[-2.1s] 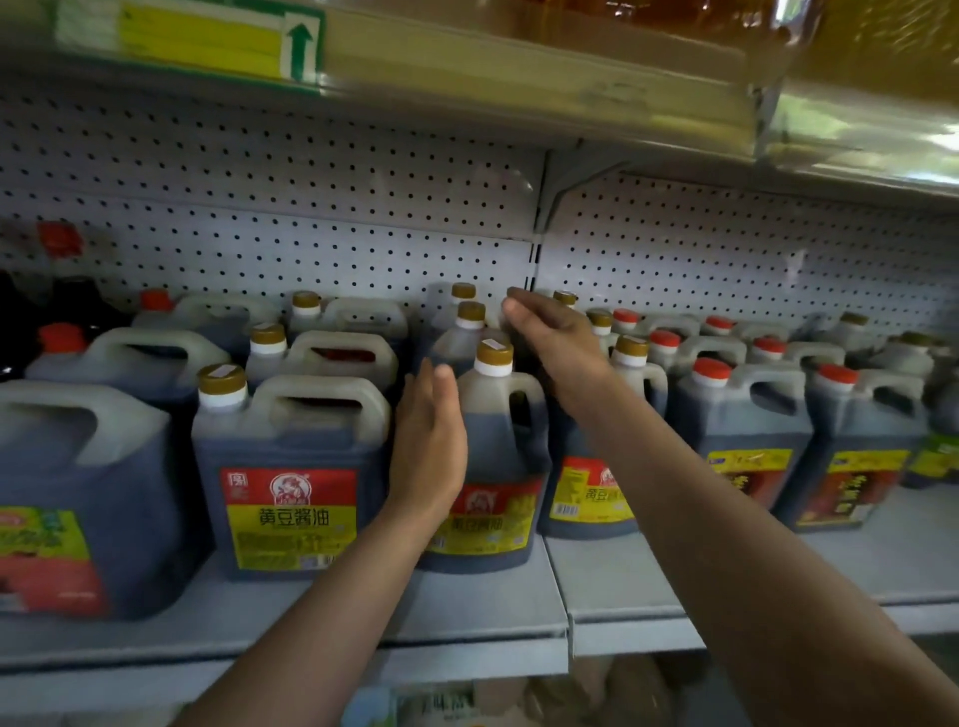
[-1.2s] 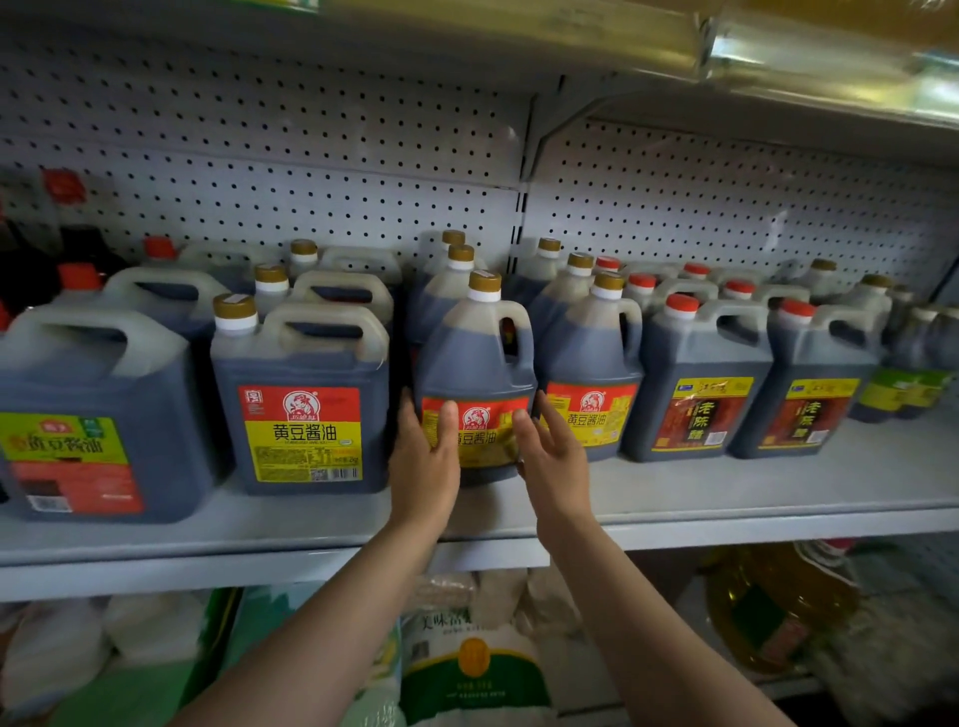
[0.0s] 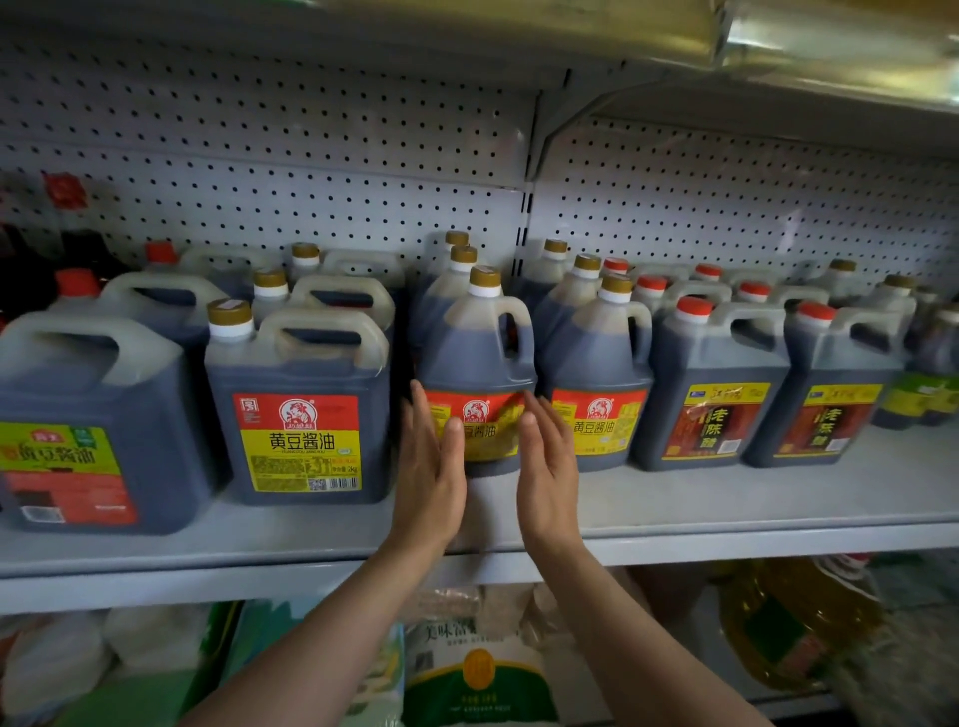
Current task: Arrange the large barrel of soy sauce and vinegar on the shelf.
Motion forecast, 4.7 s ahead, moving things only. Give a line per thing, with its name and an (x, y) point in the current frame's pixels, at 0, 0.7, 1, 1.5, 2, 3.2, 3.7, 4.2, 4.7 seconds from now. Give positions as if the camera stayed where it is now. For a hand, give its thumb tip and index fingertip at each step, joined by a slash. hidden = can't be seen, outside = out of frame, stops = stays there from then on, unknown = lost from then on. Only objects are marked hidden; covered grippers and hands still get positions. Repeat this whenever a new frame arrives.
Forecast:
left hand: (452, 414)/(414, 376) (434, 281)/(428, 295) (442, 285)/(436, 282) (461, 282)/(439, 278) (474, 293)/(442, 283) (471, 294)/(442, 290) (472, 304)/(448, 307) (490, 305)/(432, 292) (219, 173)/(243, 215)
right hand: (528, 415)/(524, 386) (503, 223)/(481, 265) (496, 224)/(483, 269) (497, 237)/(486, 280) (499, 235)/(485, 278) (511, 228)/(497, 281) (516, 236)/(498, 281) (527, 240)/(511, 267) (392, 192)/(400, 208)

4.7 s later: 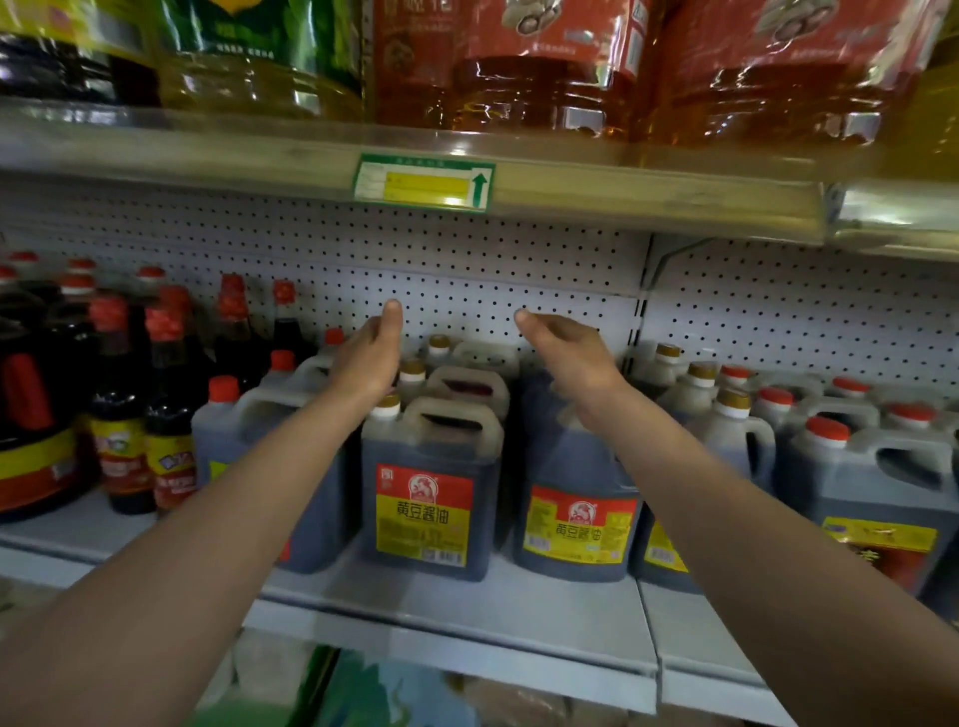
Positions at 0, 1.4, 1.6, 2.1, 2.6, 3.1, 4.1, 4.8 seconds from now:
square soy sauce jug with gold cap: (429, 489) (429, 489) (429, 489) (429, 489) (421, 469) (423, 471) (433, 453) (435, 451)
square soy sauce jug with gold cap: (454, 393) (454, 379) (458, 379) stops
left hand: (395, 297)/(402, 320) (434, 301)/(434, 327) (435, 304)/(426, 333) (389, 345)/(386, 334) (375, 521)/(355, 463) (381, 527)/(360, 474) (391, 508)/(379, 458) (384, 505)/(376, 457)
right hand: (518, 312)/(522, 320) (470, 354)/(492, 367) (474, 351)/(491, 365) (488, 364)/(497, 377) (444, 533)/(481, 492) (435, 546)/(468, 503) (469, 513)/(495, 488) (474, 520)/(495, 490)

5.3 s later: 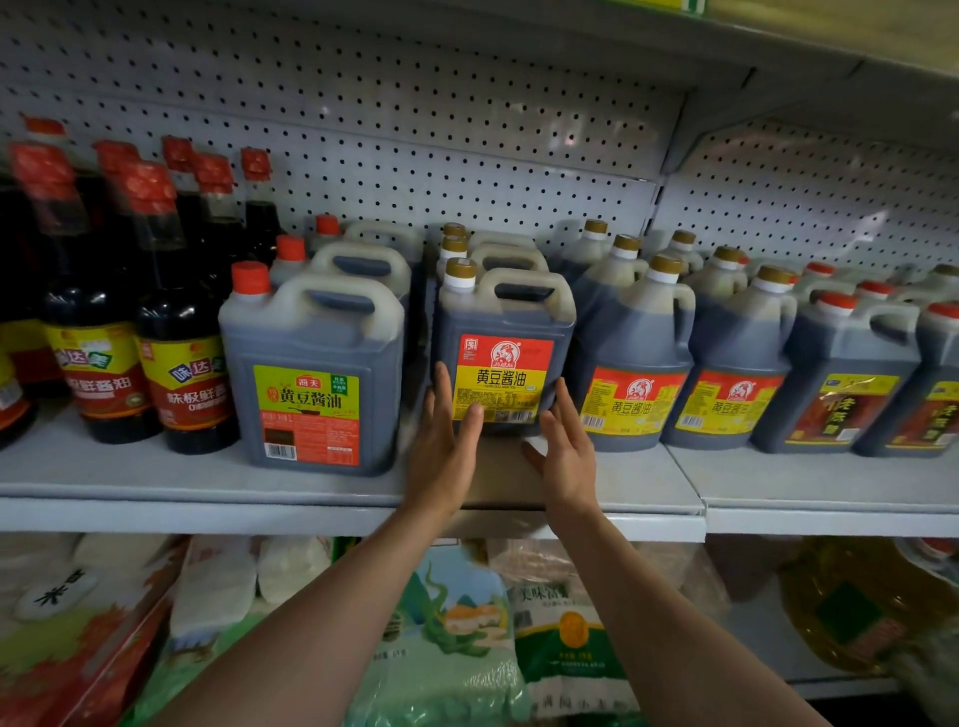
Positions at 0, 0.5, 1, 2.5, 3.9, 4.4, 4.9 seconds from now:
large square soy sauce jug with red cap: (313, 372) (313, 372) (321, 376) (342, 378) stops
left hand: (476, 403)/(439, 360) (442, 439)/(412, 397) (244, 402)/(222, 374) (222, 280)/(250, 279) (290, 213)/(276, 220) (305, 212)/(325, 236) (308, 201)/(332, 237)
right hand: (546, 412)/(559, 382) (547, 411)/(559, 389) (395, 427)/(411, 399) (436, 322)/(415, 320) (334, 250)/(347, 247) (351, 251)/(354, 240) (346, 257)/(361, 256)

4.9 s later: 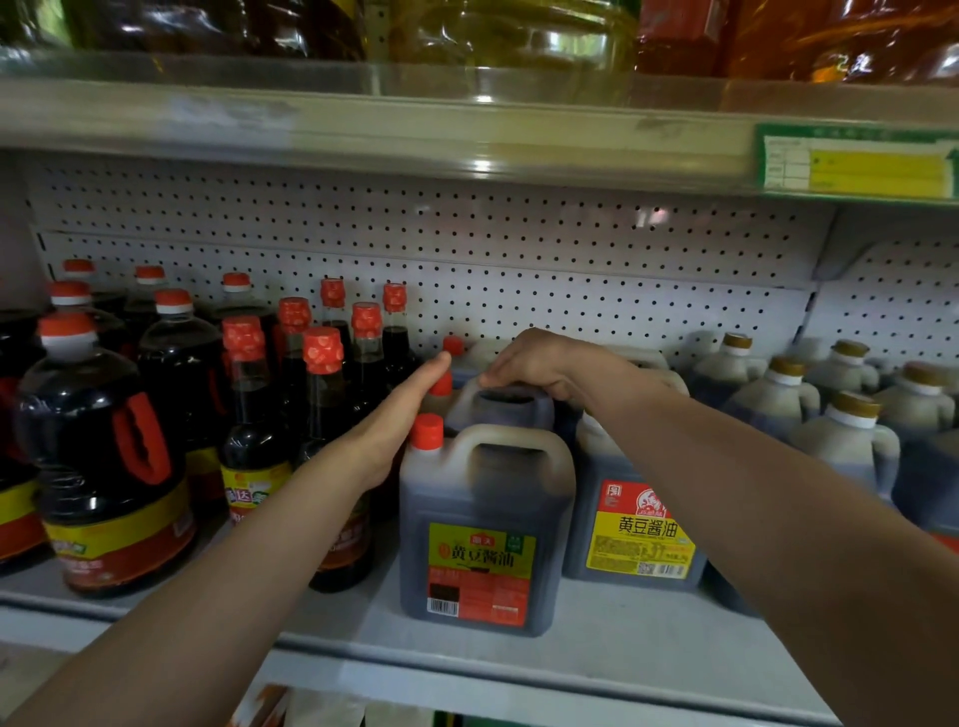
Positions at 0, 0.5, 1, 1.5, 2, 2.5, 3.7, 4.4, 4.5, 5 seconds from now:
large square soy sauce jug with red cap: (474, 360) (474, 360) (474, 360) (497, 358) stops
left hand: (457, 354)/(470, 376) (453, 348)/(454, 365) (474, 317)/(452, 343) (468, 309)/(457, 336) (483, 301)/(464, 334) (475, 305)/(457, 341) (466, 292)/(463, 318) (407, 462)/(403, 421) (408, 520)/(379, 467) (453, 575)/(393, 507)
right hand: (479, 390)/(490, 384) (482, 386)/(485, 381) (516, 321)/(525, 322) (495, 352)/(517, 349) (509, 352)/(528, 345) (513, 332)/(537, 342) (533, 273)/(547, 316) (569, 458)/(595, 438) (570, 519)/(597, 504) (505, 598)/(542, 574)

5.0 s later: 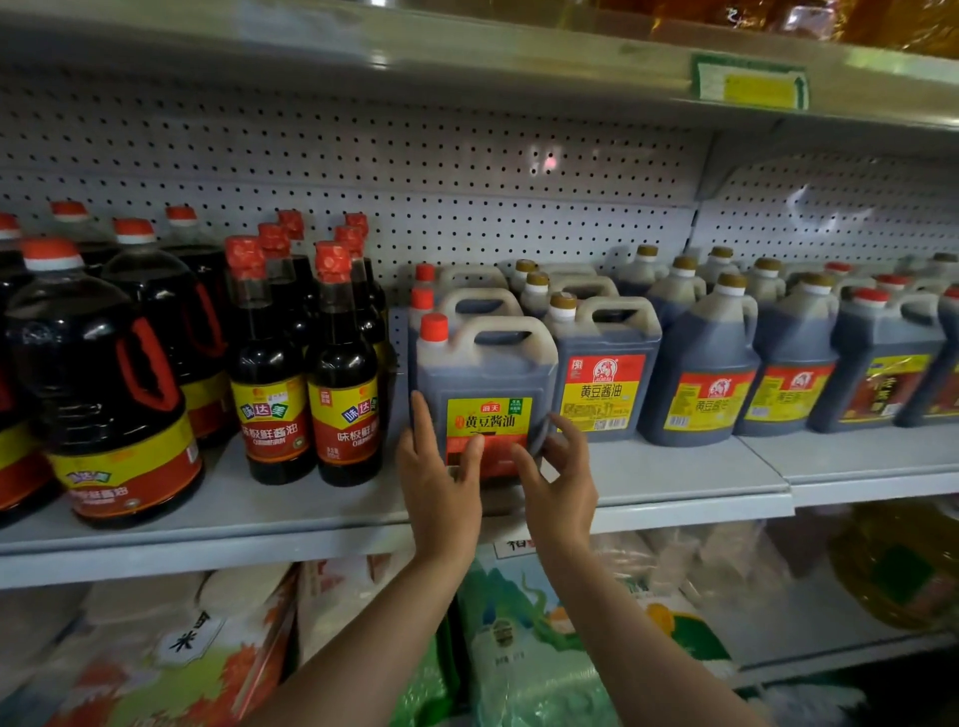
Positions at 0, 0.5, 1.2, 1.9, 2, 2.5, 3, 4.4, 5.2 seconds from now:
large square soy sauce jug with red cap: (484, 399) (488, 396) (482, 387) (472, 368) (475, 370) (476, 370) (481, 369) (473, 373) (473, 373)
slim dark soy sauce bottle with red cap: (268, 370) (268, 370) (268, 370) (268, 370) (268, 370) (268, 370) (268, 370) (281, 366) (298, 369)
slim dark soy sauce bottle with red cap: (343, 375) (343, 375) (343, 375) (343, 375) (343, 375) (343, 375) (343, 375) (357, 371) (385, 368)
left hand: (477, 432)/(415, 392) (493, 461)/(448, 414) (481, 449)/(448, 405) (463, 419)/(433, 384) (465, 425)/(438, 388) (468, 426)/(442, 388) (468, 424)/(439, 385) (296, 416)/(247, 392) (308, 448)/(277, 405)
right hand: (513, 448)/(542, 421) (516, 452)/(543, 416) (506, 438)/(536, 404) (494, 409)/(516, 382) (499, 410)/(520, 383) (504, 409)/(522, 384) (505, 416)/(525, 384) (339, 458)/(396, 409) (343, 454)/(396, 422)

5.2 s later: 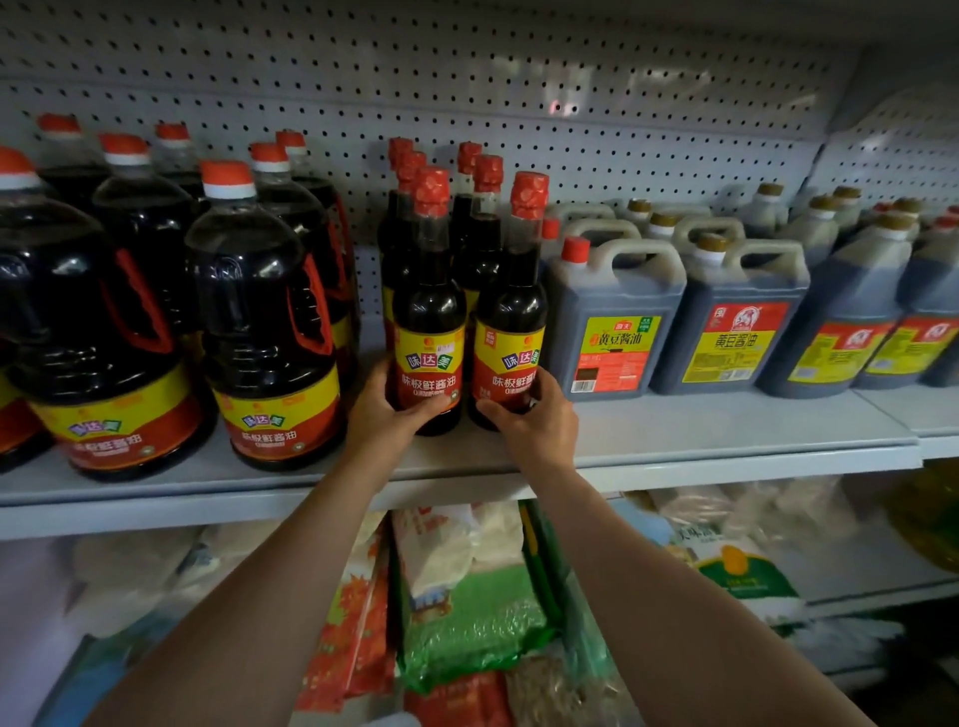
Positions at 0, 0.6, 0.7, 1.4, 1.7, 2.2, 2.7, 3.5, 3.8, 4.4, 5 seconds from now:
slim dark soy sauce bottle with red cap: (406, 247) (406, 247) (406, 247) (406, 247) (406, 247) (401, 264) (422, 271) stops
slim dark soy sauce bottle with red cap: (482, 250) (482, 250) (482, 250) (482, 250) (482, 250) (474, 260) (480, 270) (485, 278) stops
slim dark soy sauce bottle with red cap: (396, 214) (396, 214) (396, 214) (396, 214) (396, 214) (396, 214) (396, 214) (396, 214) (399, 214) (412, 224) (427, 229)
left hand: (453, 396)/(408, 352) (449, 398)/(404, 353) (450, 397)/(406, 353) (421, 299)/(364, 265) (385, 114)/(381, 134) (426, 150)/(416, 150) (434, 161)/(428, 155) (412, 98)/(397, 121) (421, 113)/(400, 154) (422, 144)/(418, 148) (441, 142)/(426, 153)
right hand: (476, 402)/(521, 370) (474, 401)/(521, 370) (475, 402)/(522, 369) (562, 299)/(576, 287) (562, 130)/(563, 135) (480, 175)/(482, 164) (487, 175)/(488, 165) (502, 133)/(501, 142) (466, 137)/(472, 141) (464, 155)/(472, 152) (472, 156)/(476, 152)

